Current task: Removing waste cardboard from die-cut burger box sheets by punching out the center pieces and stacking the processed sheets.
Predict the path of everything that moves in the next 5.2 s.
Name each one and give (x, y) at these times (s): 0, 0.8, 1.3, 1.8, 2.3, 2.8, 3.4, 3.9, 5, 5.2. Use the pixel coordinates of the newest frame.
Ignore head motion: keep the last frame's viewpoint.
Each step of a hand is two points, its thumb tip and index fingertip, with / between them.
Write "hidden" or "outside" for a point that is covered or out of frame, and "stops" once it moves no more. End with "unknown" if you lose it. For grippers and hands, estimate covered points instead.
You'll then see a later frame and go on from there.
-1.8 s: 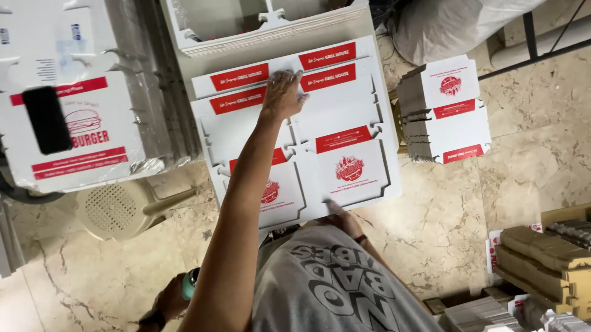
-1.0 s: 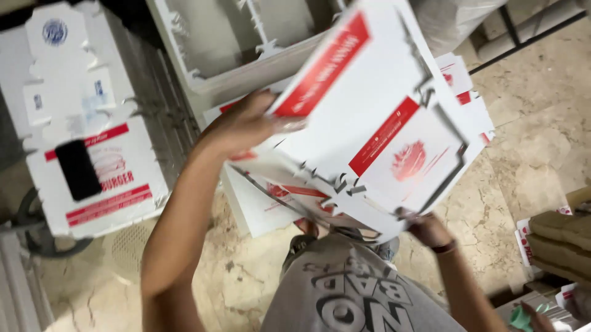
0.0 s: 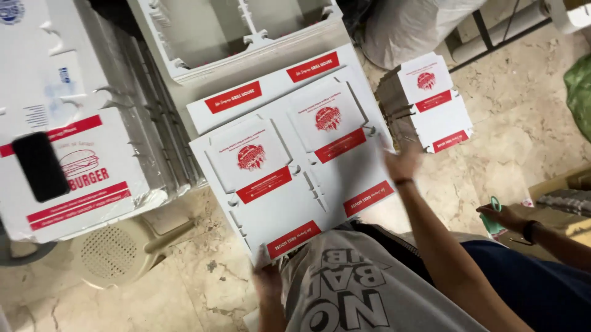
die-cut white cardboard sheets with outer frame: (297, 166) (294, 151) (293, 149) (298, 141) (285, 149) (291, 149) (299, 147) stops
left hand: (263, 247)/(263, 243) (300, 196)/(282, 181) (384, 171)/(365, 136) (380, 173)/(369, 140) (377, 180)/(365, 144) (383, 174)/(368, 140) (368, 173)/(368, 142) (334, 196)/(357, 184) (334, 183)/(357, 169) (330, 178)/(355, 171)
right hand: (377, 138)/(395, 128) (391, 176)/(388, 177) (389, 182)/(392, 183) (392, 178)/(393, 177) (387, 178)/(391, 180) (391, 173)/(391, 190) (397, 173)/(395, 188) (346, 199)/(345, 211) (322, 209)/(322, 220) (320, 207)/(323, 217)

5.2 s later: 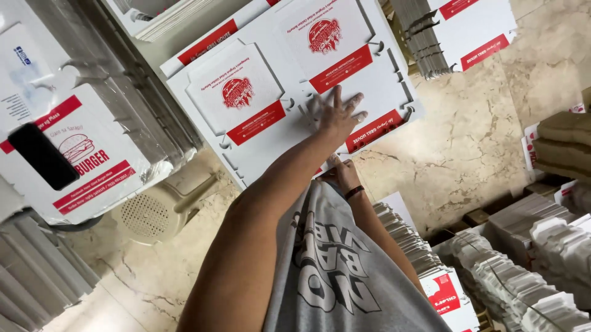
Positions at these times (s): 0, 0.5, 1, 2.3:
die-cut white cardboard sheets with outer frame: (294, 92) (291, 94) (296, 91) (308, 104)
left hand: (336, 128)/(364, 113) (339, 129)/(367, 109) (347, 131)/(373, 102) (403, 144)/(395, 136)
right hand: (331, 157)/(335, 166) (337, 151)/(333, 154) (332, 161)/(324, 167) (403, 106)/(399, 107)

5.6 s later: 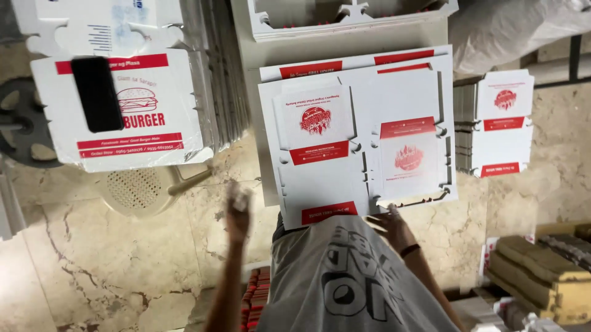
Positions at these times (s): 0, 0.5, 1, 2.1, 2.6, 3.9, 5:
die-cut white cardboard sheets with outer frame: (360, 143) (364, 136) (356, 127) (358, 146) stops
left hand: (236, 190)/(227, 182) (295, 224)/(291, 215) (328, 199)/(309, 180) (356, 203)/(352, 166) (353, 203)/(349, 165) (350, 201)/(354, 163) (324, 200)/(350, 200)
right hand: (390, 214)/(379, 215) (367, 203)/(358, 195) (365, 198)/(361, 187) (371, 203)/(371, 204) (363, 201)/(367, 205) (370, 209)/(373, 217) (344, 211)/(338, 218)

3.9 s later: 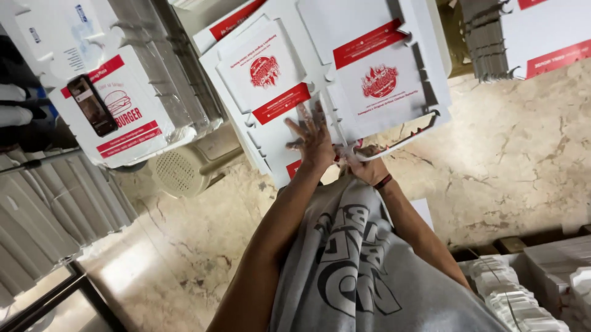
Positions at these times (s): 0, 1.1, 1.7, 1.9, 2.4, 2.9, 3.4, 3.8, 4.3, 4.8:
die-cut white cardboard sheets with outer frame: (323, 83) (326, 83) (322, 83) (320, 83) (320, 79) (331, 73) (330, 70) (329, 73) (324, 72) (325, 67)
left hand: (326, 146)/(317, 105) (293, 151)/(322, 146) (281, 160)/(312, 153) (275, 159)/(308, 148) (280, 160)/(314, 146) (289, 167)/(316, 146) (289, 162)/(317, 146) (289, 157)/(315, 144) (252, 146)/(225, 117) (270, 137)/(245, 110)
right hand: (345, 151)/(353, 159) (313, 158)/(315, 167) (287, 174)/(288, 181) (271, 177)/(270, 182) (273, 178)/(273, 186) (291, 171)/(280, 181) (291, 170)/(285, 180) (286, 173)/(273, 187) (417, 131)/(448, 126) (422, 35)/(427, 1)

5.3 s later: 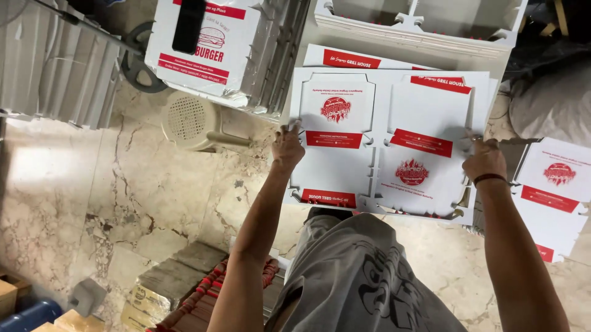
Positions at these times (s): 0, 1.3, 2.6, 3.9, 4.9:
die-cut white cardboard sheets with outer frame: (383, 143) (382, 148) (436, 104) (429, 24) outside
left hand: (291, 149)/(300, 121) (290, 128)/(298, 117) (282, 71)/(314, 51) (299, 12)/outside outside
right hand: (479, 164)/(466, 135) (493, 148)/(485, 135) outside (586, 66)/(572, 39) outside

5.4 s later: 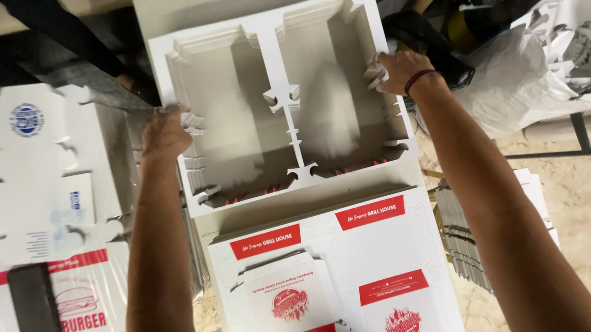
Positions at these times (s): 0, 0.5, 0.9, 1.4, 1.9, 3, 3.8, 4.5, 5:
bunch of red-and-white box blanks: (291, 304) (291, 304) (291, 302) (294, 309) outside (536, 277) (516, 224) stops
left hand: (174, 131)/(180, 101) (233, 317)/(194, 299) (284, 300)/(267, 269) (262, 292)/(254, 260) outside (549, 233)/(549, 212) (507, 215)/(465, 206) (529, 262)/(528, 232) outside
right hand: (382, 85)/(381, 54) (450, 296)/(467, 274) outside outside outside outside (544, 210)/(554, 202) (537, 246)/(526, 250) (452, 310)/(452, 308)

